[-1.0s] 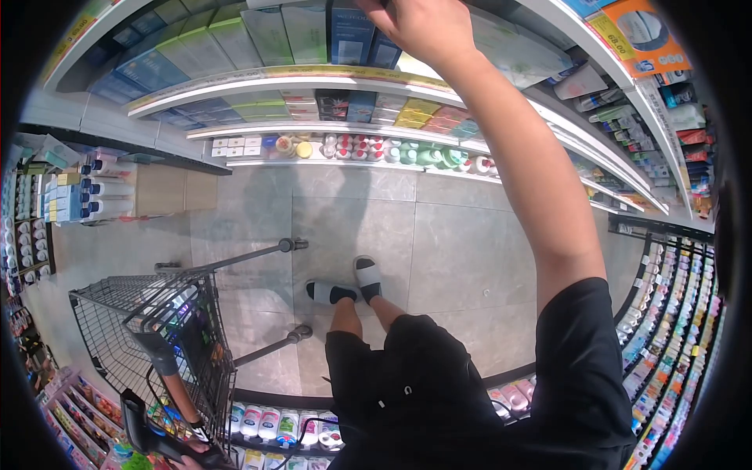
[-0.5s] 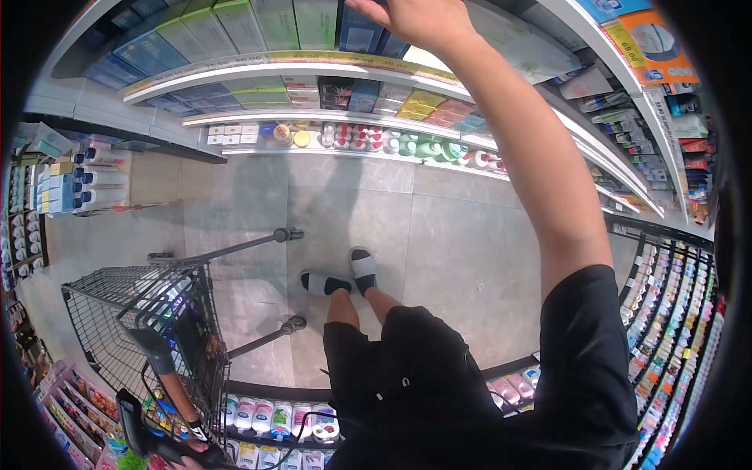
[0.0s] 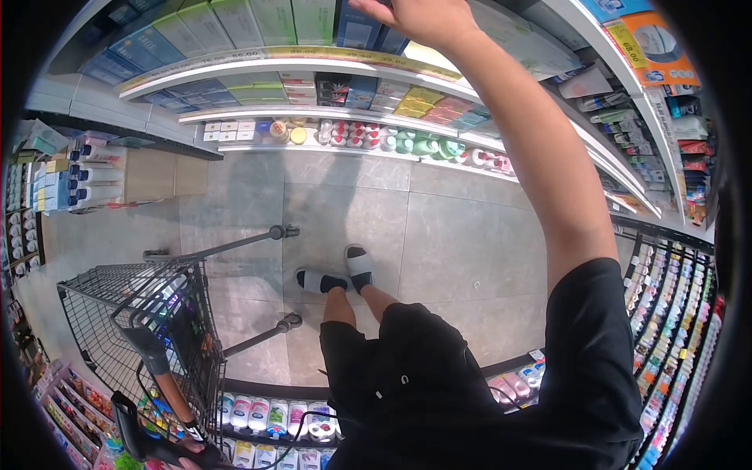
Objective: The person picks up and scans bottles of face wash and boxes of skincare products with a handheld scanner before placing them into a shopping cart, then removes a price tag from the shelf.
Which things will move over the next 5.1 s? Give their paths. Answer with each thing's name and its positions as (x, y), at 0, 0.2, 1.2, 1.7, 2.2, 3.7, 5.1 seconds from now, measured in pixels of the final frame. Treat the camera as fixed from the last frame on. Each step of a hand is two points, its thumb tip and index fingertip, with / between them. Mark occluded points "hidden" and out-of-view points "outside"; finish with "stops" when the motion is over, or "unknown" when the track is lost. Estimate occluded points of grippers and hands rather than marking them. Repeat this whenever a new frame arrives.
black handheld barcode scanner: (135, 434) (134, 433) (139, 438) (144, 437) (155, 436) (152, 432) (145, 427)
left hand: (172, 468)/(165, 452) outside/(164, 453) (177, 458)/(170, 448) (180, 453)/(176, 443) (187, 454)/(174, 439) (186, 455)/(167, 435) (181, 450)/(161, 433)
right hand: (364, 4)/outside (365, 11)/outside (370, 23)/outside (372, 4)/outside (374, 17)/outside outside unknown

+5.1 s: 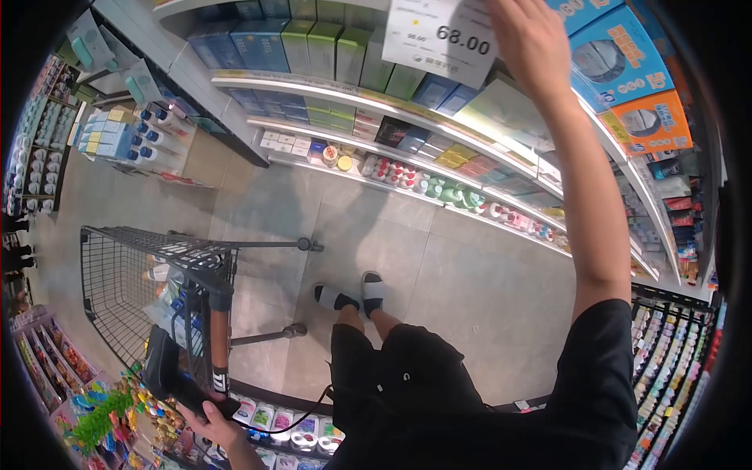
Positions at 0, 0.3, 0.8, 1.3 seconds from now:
white 68.00 price sign: (442, 32) (462, 28) stops
dark blue skincare box: (434, 90) (434, 90) (410, 76) (385, 62)
right hand: (498, 16)/(493, 1) (502, 49)/(499, 29) (387, 62)/(404, 45) (372, 69)/(401, 44)

